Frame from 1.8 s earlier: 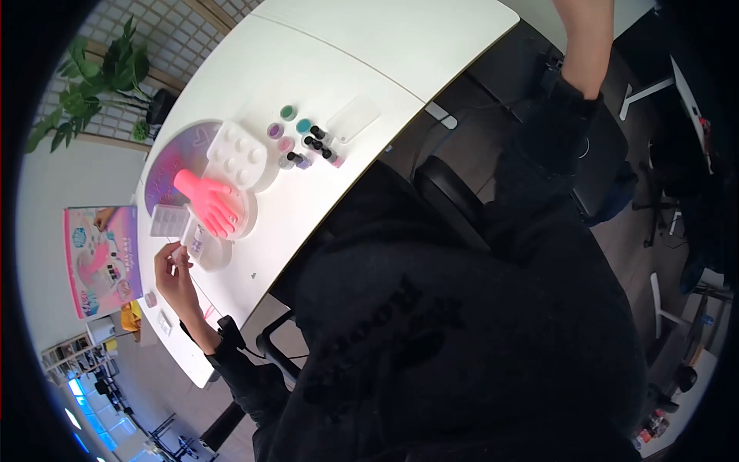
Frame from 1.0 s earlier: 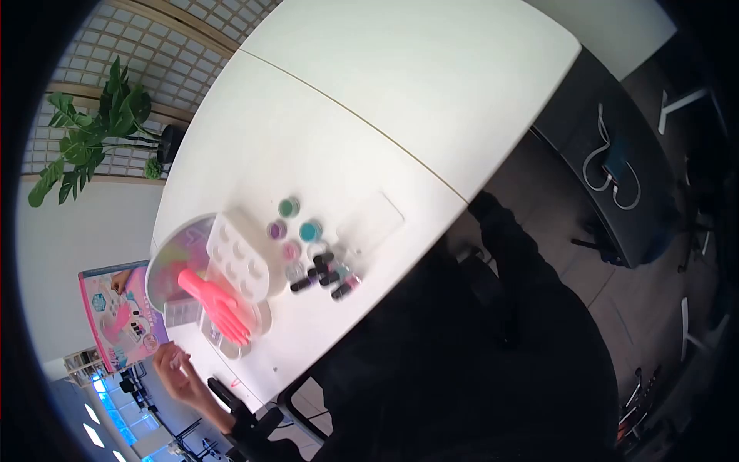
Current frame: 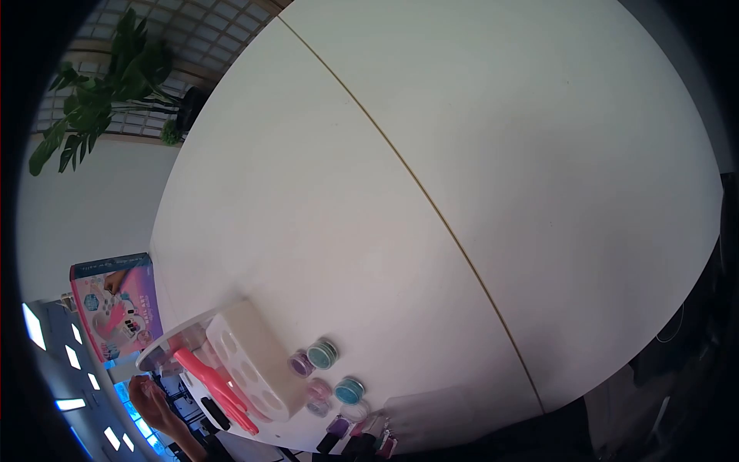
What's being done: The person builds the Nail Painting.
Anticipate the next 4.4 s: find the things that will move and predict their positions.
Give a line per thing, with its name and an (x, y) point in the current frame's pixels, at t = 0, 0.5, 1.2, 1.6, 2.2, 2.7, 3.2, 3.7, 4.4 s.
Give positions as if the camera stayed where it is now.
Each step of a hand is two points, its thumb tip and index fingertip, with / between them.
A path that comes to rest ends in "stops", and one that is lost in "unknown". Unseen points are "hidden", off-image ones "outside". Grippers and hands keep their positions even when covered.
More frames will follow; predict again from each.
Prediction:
packet of blue fake nails: hidden hidden hidden hidden (209, 424) (202, 397) (192, 408) (198, 406) (200, 415)
packet of pink fake nails: hidden hidden (182, 407) (210, 398) (213, 394) (208, 399) (203, 403) (198, 408) hidden
left hand: (150, 387)/(137, 378) (148, 381)/(134, 371) (188, 406)/(173, 396) (216, 396)/(205, 388) (217, 391)/(215, 388) (211, 402)/(196, 394) (200, 414)/(183, 401) (202, 413)/(194, 392) (200, 418)/(193, 407)
right hand: (504, 239)/(506, 232) (507, 240)/(509, 231) (607, 248)/(608, 227) unknown

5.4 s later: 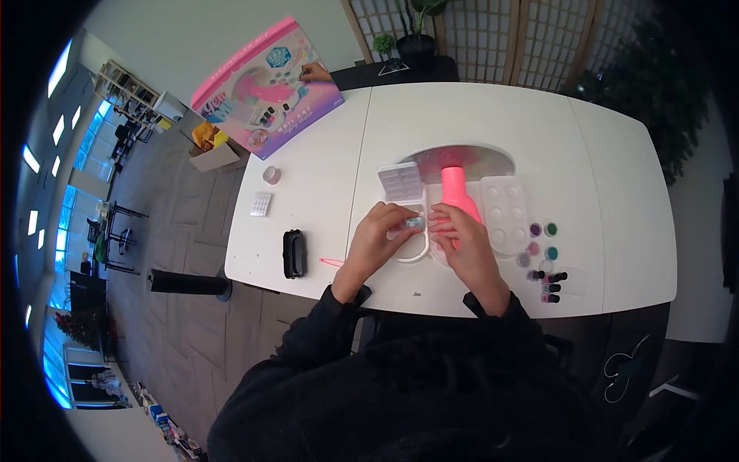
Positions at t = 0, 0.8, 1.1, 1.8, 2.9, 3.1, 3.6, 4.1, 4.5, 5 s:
packet of blue fake nails: (413, 223) (413, 224) (414, 224) (412, 226) (410, 231) (407, 228) (436, 227) (423, 239) (417, 230) (408, 230)
left hand: (413, 231)/(416, 214) (411, 223)/(411, 219) (408, 226)/(412, 219) (405, 226)/(408, 210) (395, 233)/(403, 213) (392, 233)/(399, 213) (402, 236)/(410, 217) (405, 242)/(417, 218) (403, 242)/(412, 217) (395, 239)/(406, 218)
right hand: (434, 234)/(433, 204) (487, 235)/(482, 225) (486, 232)/(481, 224) (485, 252)/(483, 245) (413, 241)/(410, 222) (413, 239)/(408, 218) (436, 235)/(430, 219) (431, 242)/(417, 228) (423, 237)/(416, 219) (421, 230)/(412, 221)

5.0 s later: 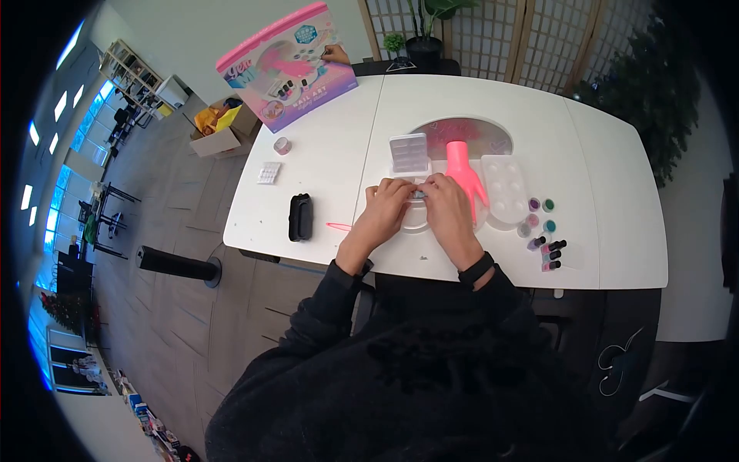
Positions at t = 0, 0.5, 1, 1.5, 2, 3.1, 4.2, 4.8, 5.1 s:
clear plastic lid: (574, 255) (574, 255) (574, 255) (574, 255) (574, 255) hidden (568, 247) (568, 235) (579, 218)
left hand: (405, 203)/(416, 183) (401, 193)/(410, 179) (398, 196)/(405, 191) (398, 205)/(403, 195) (400, 197)/(404, 191) (358, 172)/(360, 170) (428, 183)/(431, 180) stops
right hand: (430, 194)/(422, 185) (423, 206)/(421, 192) (420, 210)/(421, 192) (421, 212)/(422, 191) (422, 217)/(422, 188) (463, 209)/(459, 189) (561, 267)/(570, 228) (566, 252)/(571, 223) (572, 231)/(582, 197)

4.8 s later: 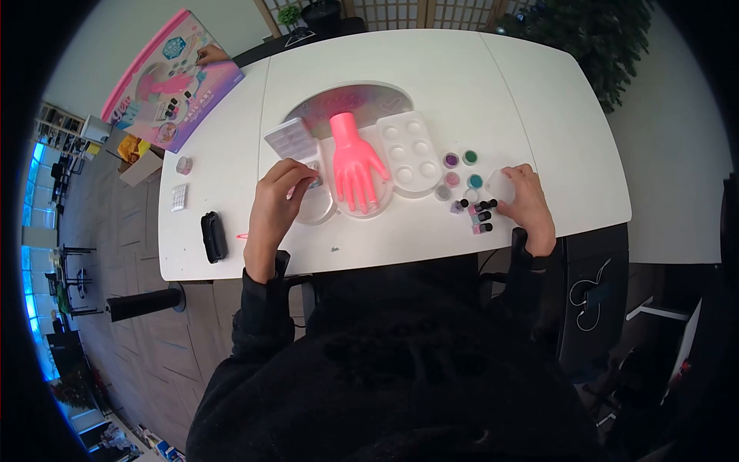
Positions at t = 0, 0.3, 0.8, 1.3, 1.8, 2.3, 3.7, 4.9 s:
clear plastic lid: (500, 187) (506, 171) (382, 210) (296, 180) (300, 178) (307, 177) (302, 171) (302, 171)
left hand: (312, 175)/(313, 170) (310, 176)/(311, 170) (364, 218)/(373, 203) (270, 188)/(288, 158) (297, 193)/(288, 158) (298, 196)/(299, 162) (331, 182)/(340, 173) (332, 208)/(328, 202)
right hand: (502, 204)/(503, 171) (502, 185)/(508, 143) (387, 227)/(372, 174) (343, 221)/(324, 182) (367, 203)/(353, 177) (374, 203)/(362, 183) (501, 196)/(495, 174) (473, 204)/(462, 189)

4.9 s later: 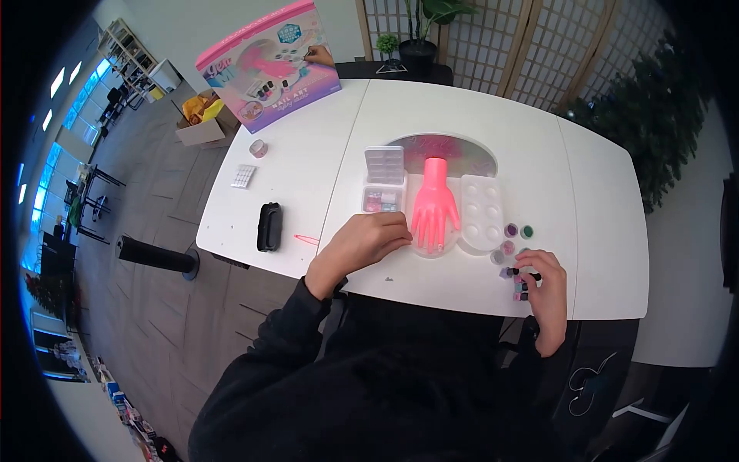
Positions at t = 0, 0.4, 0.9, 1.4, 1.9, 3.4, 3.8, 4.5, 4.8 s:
purple nail polish bottle: (508, 273) (508, 273) (511, 271) (464, 264) (438, 250) (364, 216) stops
pink nail polish bottle: (523, 278) (523, 278) (523, 278) (523, 278) (523, 278) (526, 279) (522, 264) (432, 245) (393, 218)
left hand: (408, 242)/(405, 235) (408, 247)/(398, 241) (410, 246)/(404, 237) (442, 270)/(453, 239) (443, 267)/(439, 241) (374, 221)/(383, 208) (401, 230)/(416, 222) (428, 252)/(440, 234) (393, 223)/(399, 207)
right hand: (524, 273)/(520, 258) (513, 278)/(517, 259) (516, 271)/(517, 262) (492, 263)/(482, 257) (452, 254)/(450, 237) (528, 277)/(538, 270) (524, 266)/(533, 264) (474, 264)/(489, 252) (512, 256)/(523, 247)

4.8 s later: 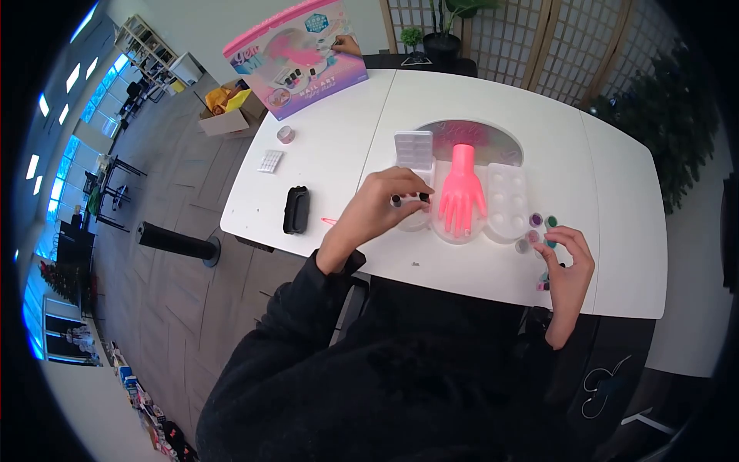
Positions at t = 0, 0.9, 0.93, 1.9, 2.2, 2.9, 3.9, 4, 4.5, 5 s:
clear glitter nail polish bottle: (558, 267) (558, 267) (558, 267) (556, 247) (495, 243) (457, 211) (421, 202) (420, 201) hidden hidden
left hand: (422, 205)/(428, 190) (412, 210)/(419, 196) (414, 211)/(421, 195) (431, 204)/(448, 197) (487, 262)/(501, 228) (454, 221)/(465, 194) (419, 209)/(423, 196) (420, 209)/(425, 195) (443, 204)/(450, 200) (465, 224)/(469, 219)
right hand: (537, 243)/(548, 234) (566, 264)/(573, 259) (565, 264)/(571, 259) (565, 248)/(566, 230) (504, 242)/(505, 224) (472, 232)/(474, 217) (483, 237)/(482, 229) (483, 238)/(483, 229) (553, 282)/(557, 263) (529, 281)/(537, 272)

